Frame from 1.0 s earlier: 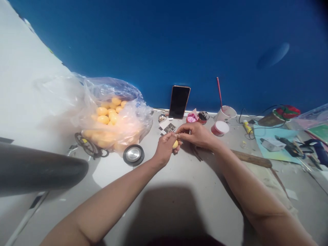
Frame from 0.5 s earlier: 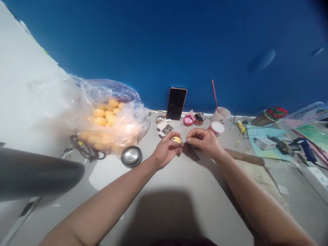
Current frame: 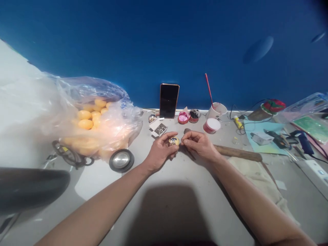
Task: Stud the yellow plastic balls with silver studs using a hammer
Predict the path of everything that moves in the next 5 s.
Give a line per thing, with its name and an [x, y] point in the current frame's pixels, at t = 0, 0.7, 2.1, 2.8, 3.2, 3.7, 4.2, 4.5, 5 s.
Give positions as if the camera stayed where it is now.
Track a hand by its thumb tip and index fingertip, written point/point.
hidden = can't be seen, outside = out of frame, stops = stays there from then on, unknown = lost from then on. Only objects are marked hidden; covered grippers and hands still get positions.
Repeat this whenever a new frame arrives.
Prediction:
left hand: [181, 147]/[177, 136] [182, 148]/[178, 137] [182, 150]/[179, 138] [183, 152]/[181, 140] [184, 154]/[182, 141] [182, 146]/[178, 136] [180, 147]/[179, 139] [179, 145]/[178, 137] [179, 144]/[177, 137]
right hand: [182, 141]/[183, 143] [181, 142]/[182, 144] [179, 143]/[181, 144] [180, 146]/[182, 146] [181, 147]/[184, 146] [181, 145]/[181, 142] [179, 148]/[178, 143] [178, 148]/[177, 143] [177, 146]/[173, 144]

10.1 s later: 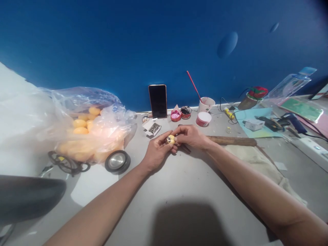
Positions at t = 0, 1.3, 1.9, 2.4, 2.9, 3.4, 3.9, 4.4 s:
left hand: [176, 143]/[173, 131] [177, 144]/[173, 130] [177, 144]/[174, 131] [178, 144]/[176, 131] [178, 144]/[176, 132] [175, 140]/[176, 131] stops
right hand: [174, 141]/[172, 137] [174, 140]/[172, 137] [173, 140]/[174, 138] [173, 140]/[174, 138] [175, 144]/[172, 138] [173, 142]/[171, 138] [169, 146]/[168, 139] [170, 145]/[166, 139]

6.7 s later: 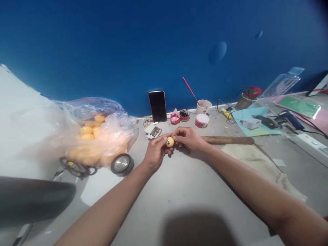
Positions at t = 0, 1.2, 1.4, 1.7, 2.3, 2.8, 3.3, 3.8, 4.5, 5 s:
yellow plastic ball with silver studs: [170, 142] [169, 140] [169, 140] [169, 140] [167, 141] [169, 146] [174, 153] stops
left hand: [170, 138]/[173, 135] [167, 135]/[171, 135] [166, 135]/[170, 135] [165, 135]/[171, 135] [162, 133]/[173, 134] [170, 137]/[172, 143] [176, 144]/[177, 152] stops
right hand: [172, 139]/[173, 139] [170, 146]/[164, 136] [170, 145]/[163, 137] [170, 145]/[163, 137] [168, 145]/[162, 138] [174, 134]/[175, 137] [158, 131]/[160, 131] [157, 133]/[155, 129] [156, 131]/[157, 132] [163, 129]/[162, 130]

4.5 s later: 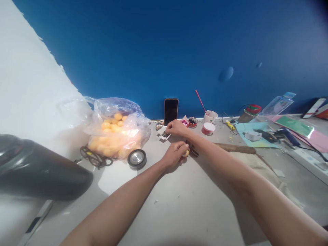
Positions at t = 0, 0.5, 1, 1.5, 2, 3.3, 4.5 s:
yellow plastic ball with silver studs: [187, 152] [186, 151] [176, 142] [180, 141] stops
left hand: [190, 145]/[187, 152] [189, 144]/[187, 152] [175, 132]/[180, 139] [182, 136]/[182, 136] [181, 138]/[182, 134] [187, 141]/[182, 136] [187, 142]/[182, 137]
right hand: [168, 132]/[167, 133] [175, 131]/[174, 132] [184, 136]/[186, 137] [186, 132]/[189, 138] [187, 134]/[185, 137] [185, 139]/[185, 140] [184, 140]/[185, 141]

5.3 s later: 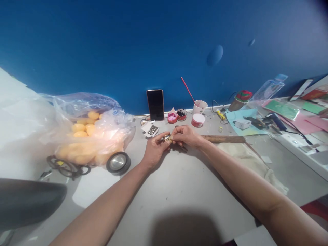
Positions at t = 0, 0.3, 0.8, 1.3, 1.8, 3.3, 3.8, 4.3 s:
right hand: [171, 140]/[174, 141] [169, 139]/[173, 140] [170, 138]/[173, 138] [170, 138]/[174, 139] [172, 142]/[172, 139] [186, 139]/[187, 136] [179, 130]/[185, 129] [178, 132]/[184, 131]

